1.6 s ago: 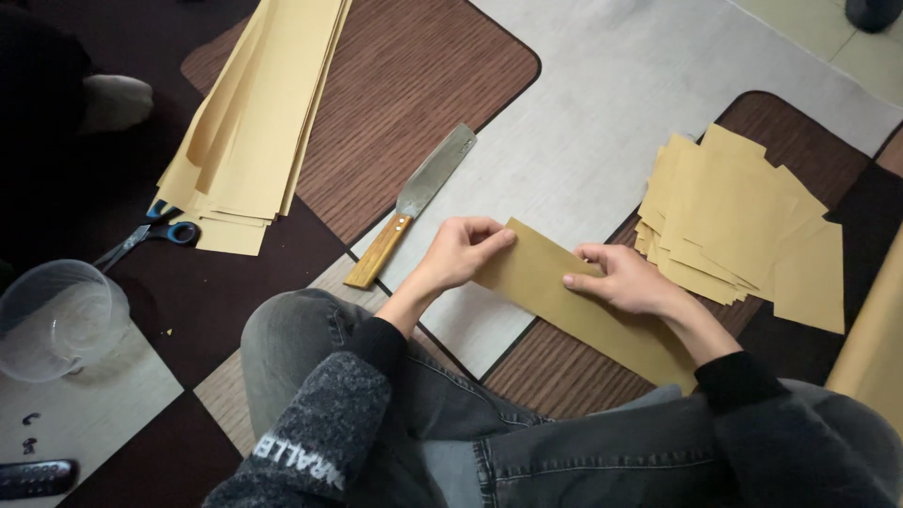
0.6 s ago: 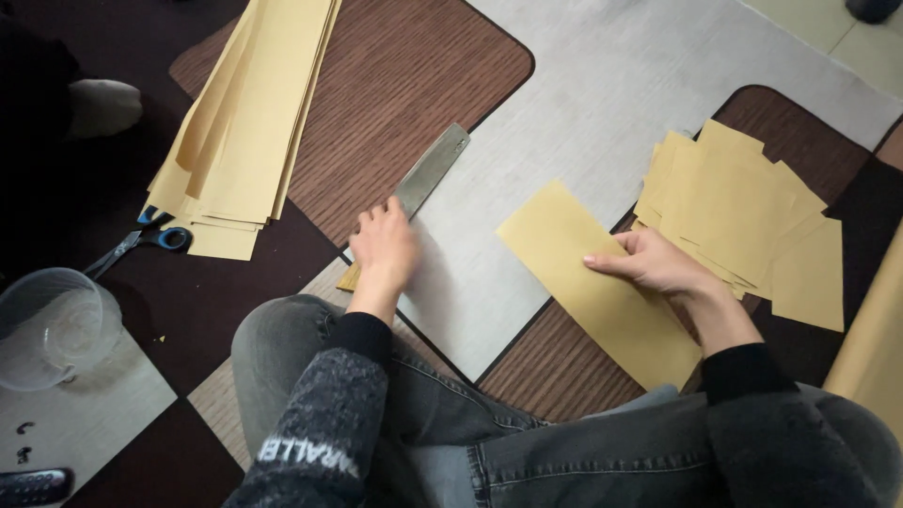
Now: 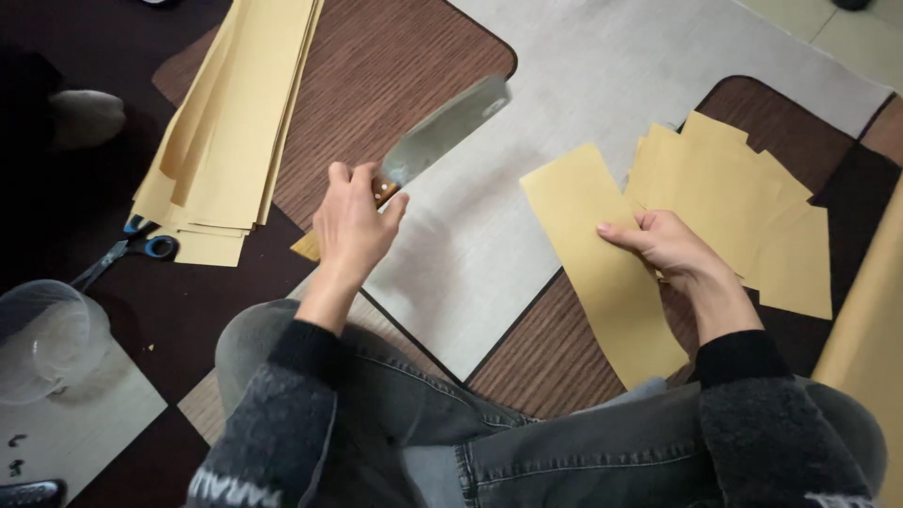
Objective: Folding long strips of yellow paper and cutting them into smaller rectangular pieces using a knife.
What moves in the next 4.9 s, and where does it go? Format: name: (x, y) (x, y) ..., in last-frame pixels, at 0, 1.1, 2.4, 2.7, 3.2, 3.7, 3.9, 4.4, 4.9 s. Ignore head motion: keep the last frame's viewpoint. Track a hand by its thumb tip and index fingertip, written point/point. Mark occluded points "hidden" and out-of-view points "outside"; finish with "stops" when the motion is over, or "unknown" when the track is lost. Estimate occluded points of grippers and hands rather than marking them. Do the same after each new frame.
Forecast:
knife with wooden handle: (402, 167) (440, 202) (477, 216) (471, 213) (461, 211) (463, 211) (447, 207) (475, 217) (461, 212)
yellow paper strip: (604, 268) (621, 255) (576, 273) (581, 272) (596, 266) (586, 271) (600, 266) (579, 277) (596, 269)
left hand: (404, 204)/(374, 171) (412, 238)/(400, 208) (463, 244)/(451, 218) (457, 242)/(445, 216) (449, 243)/(437, 216) (450, 242)/(439, 213) (434, 239)/(421, 211) (463, 247)/(452, 219) (448, 243)/(438, 215)
right hand: (608, 236)/(613, 239) (640, 215)/(634, 221) (578, 243)/(585, 247) (582, 241)/(590, 245) (600, 236)/(606, 240) (589, 242)/(596, 245) (603, 233)/(611, 237) (578, 248)/(583, 249) (598, 238)/(604, 241)

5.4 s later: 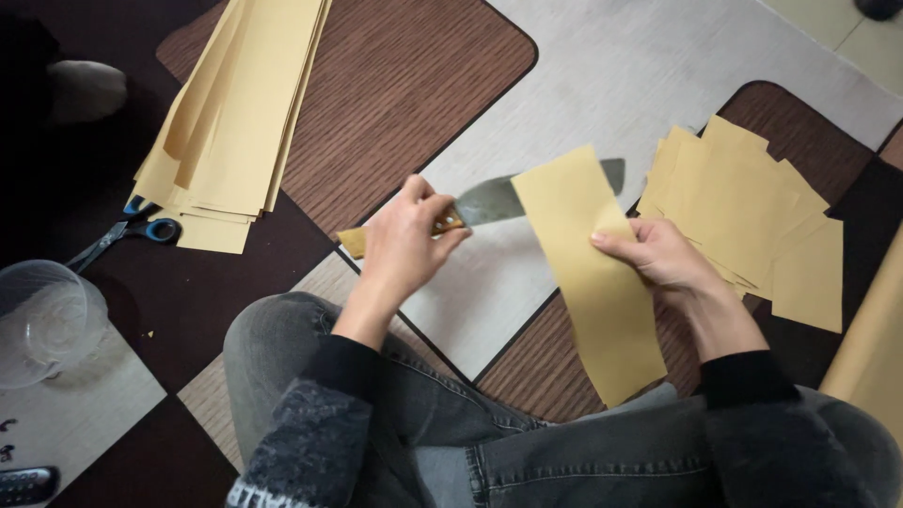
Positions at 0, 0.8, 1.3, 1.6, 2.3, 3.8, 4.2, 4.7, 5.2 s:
knife with wooden handle: (480, 205) (490, 212) (494, 214) (490, 214) (489, 216) (396, 171) (396, 190) stops
yellow paper strip: (594, 272) (590, 277) (594, 276) (587, 282) (587, 286) (593, 271) (591, 266) (584, 252) (531, 220)
yellow paper strip: hidden hidden hidden hidden hidden (593, 274) (592, 268) (587, 294) (587, 294)
left hand: (462, 237)/(451, 210) (472, 241)/(463, 213) (476, 243)/(468, 215) (476, 245)/(467, 215) (478, 245)/(471, 217) (390, 206)/(375, 167) (402, 218)/(379, 170) (553, 258)/(525, 205) (478, 184)/(484, 185)
right hand: (599, 244)/(604, 243) (593, 250)/(598, 252) (601, 248)/(606, 252) (590, 255)/(595, 258) (588, 259)/(594, 261) (597, 234)/(598, 227) (594, 229)/(598, 225) (583, 214)/(572, 184) (558, 228)/(589, 167)

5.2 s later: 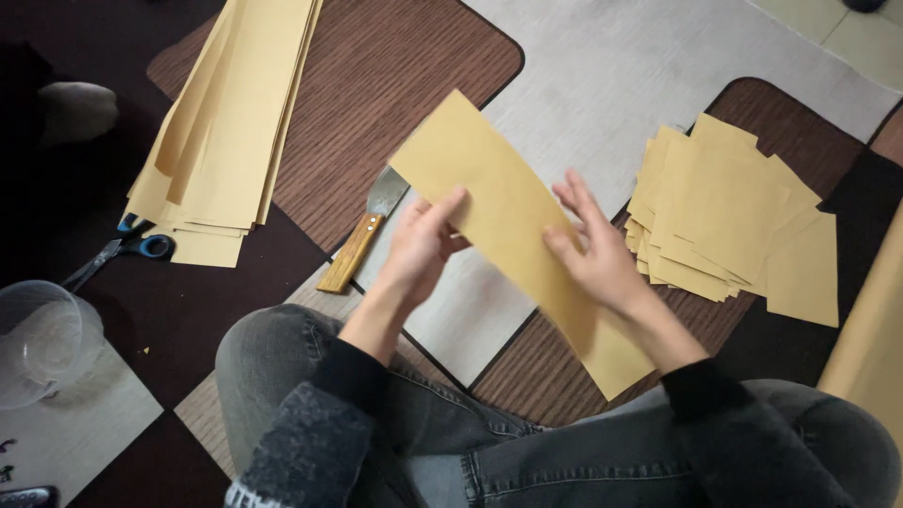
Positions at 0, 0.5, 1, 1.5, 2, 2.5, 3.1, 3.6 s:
yellow paper strip: (514, 226) (442, 195) (520, 231) (512, 251) (515, 253) (530, 240) stops
left hand: (458, 192)/(466, 192) (361, 172)/(359, 168) (503, 241)/(514, 188) (545, 297)/(524, 239) (528, 277)/(535, 238) (518, 252)/(523, 210) (488, 252)/(491, 210) (494, 250)/(490, 211)
right hand: (540, 233)/(570, 170) (563, 253)/(570, 250) (568, 249)/(571, 251) (569, 249)/(570, 255) (572, 250)/(571, 257) (578, 245)/(578, 257) (581, 249)/(580, 260) (582, 253)/(577, 263)

